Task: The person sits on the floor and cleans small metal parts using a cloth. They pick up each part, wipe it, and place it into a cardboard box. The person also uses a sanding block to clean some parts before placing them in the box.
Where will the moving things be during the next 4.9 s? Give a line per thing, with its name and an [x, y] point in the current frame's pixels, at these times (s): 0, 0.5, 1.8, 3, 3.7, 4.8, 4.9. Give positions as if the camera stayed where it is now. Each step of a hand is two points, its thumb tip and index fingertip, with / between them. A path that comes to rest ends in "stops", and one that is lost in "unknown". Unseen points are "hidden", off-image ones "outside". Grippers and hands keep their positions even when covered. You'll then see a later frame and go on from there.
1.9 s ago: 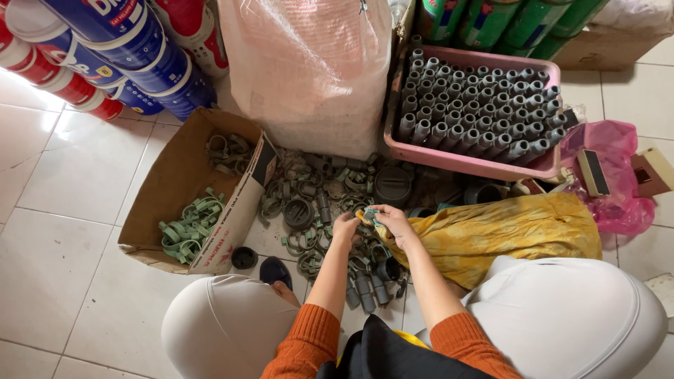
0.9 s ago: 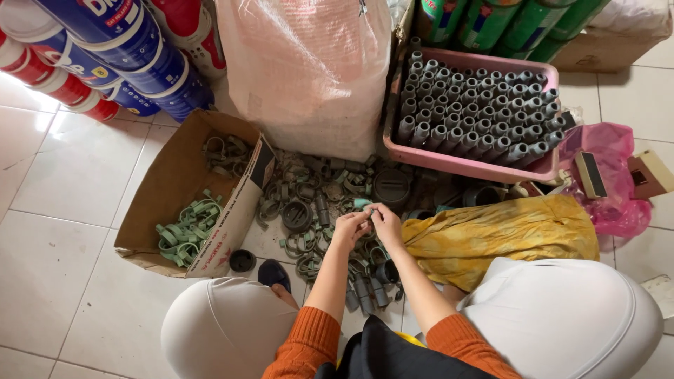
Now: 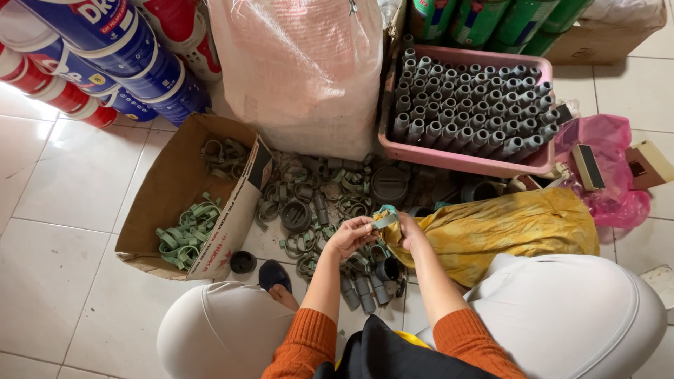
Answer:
grey-green pipe clamp: [382, 221] [377, 221] [382, 223] [364, 227] [373, 221] hidden hidden
left hand: [372, 227]/[374, 222] [384, 229]/[379, 219] [378, 226]/[378, 216] [367, 222]/[365, 224] [376, 230]/[366, 225] [243, 159]/[237, 164] [243, 165]/[239, 167]
right hand: [388, 208]/[382, 215] [385, 209]/[386, 214] [391, 219]/[388, 222] [369, 229]/[379, 211] [382, 219]/[386, 212] [378, 235]/[382, 231] [379, 235]/[382, 230]

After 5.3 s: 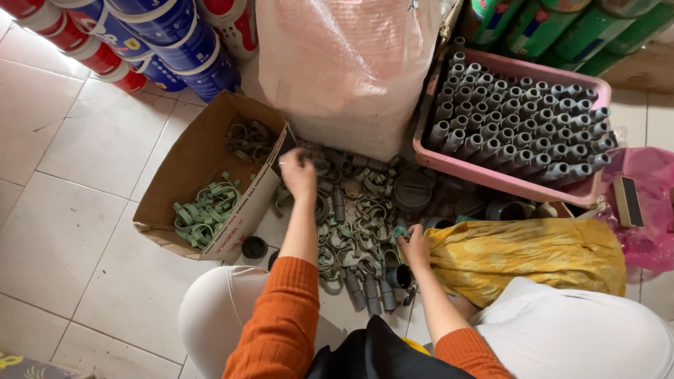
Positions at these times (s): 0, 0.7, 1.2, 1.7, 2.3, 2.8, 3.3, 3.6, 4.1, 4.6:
grey-green pipe clamp: hidden [384, 236] [391, 238] [397, 242] [400, 245] [396, 242] [383, 230] [380, 225] [383, 234] [394, 230]
left hand: [303, 162]/[304, 152] [384, 246]/[379, 240] [396, 251]/[391, 246] [395, 263]/[392, 254] [403, 252]/[395, 249] [403, 253]/[398, 247] [390, 240]/[380, 219] [385, 225]/[375, 223] [384, 228]/[376, 231] [389, 223]/[383, 227]
right hand: [401, 236]/[410, 232] [411, 230]/[416, 229] [395, 232]/[393, 233] [397, 240]/[399, 239] [410, 232]/[407, 233] [407, 226]/[408, 222] [410, 229]/[409, 221] [387, 226]/[386, 222] [385, 237]/[383, 231] [421, 225]/[418, 225]

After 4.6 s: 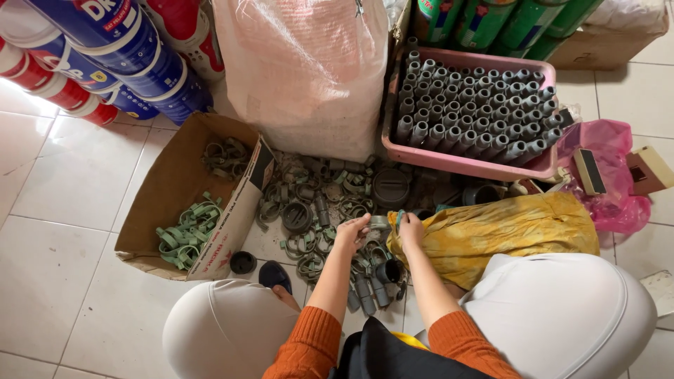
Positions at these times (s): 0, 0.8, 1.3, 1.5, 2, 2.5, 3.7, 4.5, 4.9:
grey-green pipe clamp: [377, 222] [385, 219] [382, 221] [384, 222] [382, 223] [375, 217] [360, 212] [353, 235] [296, 193]
left hand: [370, 216]/[367, 221] [380, 227]/[379, 219] [382, 224]/[379, 218] [377, 226]/[377, 218] [384, 230]/[384, 221] [372, 224]/[367, 214] [361, 213]/[357, 206] [347, 238]/[345, 240] [295, 202]/[293, 199]
right hand: [403, 215]/[400, 215] [394, 208]/[395, 210] [381, 202]/[386, 202] [386, 210]/[379, 218] [391, 209]/[390, 213] [390, 212]/[388, 213] [358, 222]/[360, 206] [358, 255]/[352, 246] [382, 257]/[378, 251]

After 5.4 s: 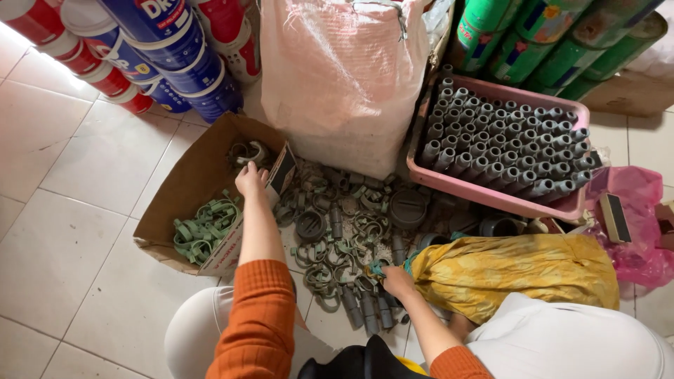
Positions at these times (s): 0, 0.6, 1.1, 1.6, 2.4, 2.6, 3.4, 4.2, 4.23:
yellow cloth with teal trim: [514, 270] [510, 267] [511, 270] [517, 270] [638, 322] [611, 302] [592, 297] [576, 299] [574, 299]
left hand: [250, 164]/[246, 170] [289, 182]/[287, 174] [377, 258]/[375, 249] [413, 227]/[414, 219] outside outside [625, 344]/[622, 344] [513, 218]/[513, 213] [497, 217]/[496, 211]
right hand: [386, 278]/[382, 269] [383, 271]/[386, 264] [377, 252]/[384, 245] [431, 227]/[430, 219] outside outside outside outside outside

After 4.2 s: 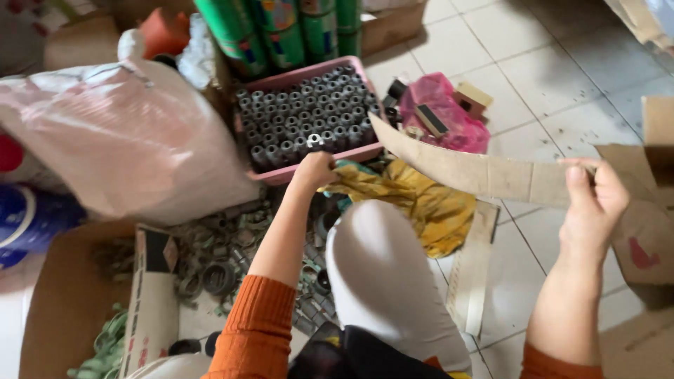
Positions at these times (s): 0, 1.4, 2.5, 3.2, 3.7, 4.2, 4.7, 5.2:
yellow cloth with teal trim: [416, 202] [362, 211] [322, 221] [327, 216] [352, 209] [365, 201] [366, 196] [376, 198]
long cardboard strip: [479, 175] [236, 249] [286, 216] [291, 208] [290, 217] [284, 226] [273, 246] [277, 236]
left hand: [333, 178]/[331, 174] [185, 304]/[179, 299] [263, 263]/[255, 247] [272, 256]/[253, 243] [271, 259]/[252, 246] [266, 258]/[253, 253] [251, 283]/[238, 277] [241, 272]/[230, 258]
right hand: [572, 169]/[568, 166] [300, 260]/[289, 256] [262, 242]/[256, 228] [263, 251]/[260, 251] [296, 215]/[296, 211] [313, 202]/[314, 198] [314, 207]/[312, 196] [337, 186]/[337, 181]

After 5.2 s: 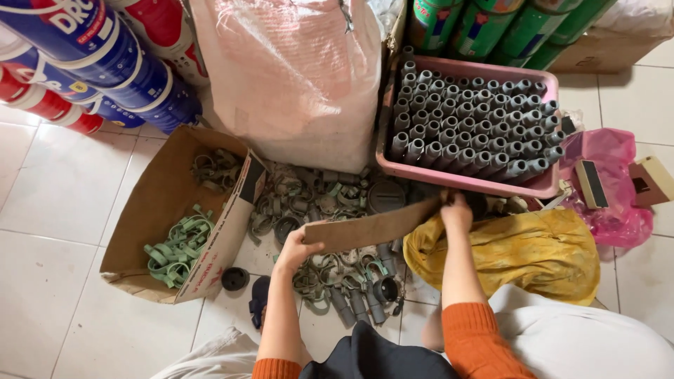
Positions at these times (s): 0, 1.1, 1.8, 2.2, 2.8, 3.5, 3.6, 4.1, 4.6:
yellow cloth with teal trim: [511, 253] [499, 255] [507, 250] [497, 245] stops
long cardboard strip: [374, 228] [394, 236] [353, 243] [326, 240] [297, 215] [328, 253] [331, 254] [324, 251] [263, 213]
left hand: [331, 249]/[326, 229] [341, 243]/[339, 215] [303, 254]/[294, 223] [271, 256]/[269, 233] [275, 225]/[269, 220] [305, 282]/[305, 221] [312, 276]/[311, 226] [303, 263]/[303, 241] [253, 232]/[256, 201]
right hand: [448, 204]/[450, 197] [368, 239]/[367, 235] [447, 217]/[449, 216] [391, 214]/[395, 206] [330, 248]/[329, 242] [368, 231]/[369, 224] [371, 230]/[372, 223] [365, 234]/[364, 228] [285, 227]/[287, 205]

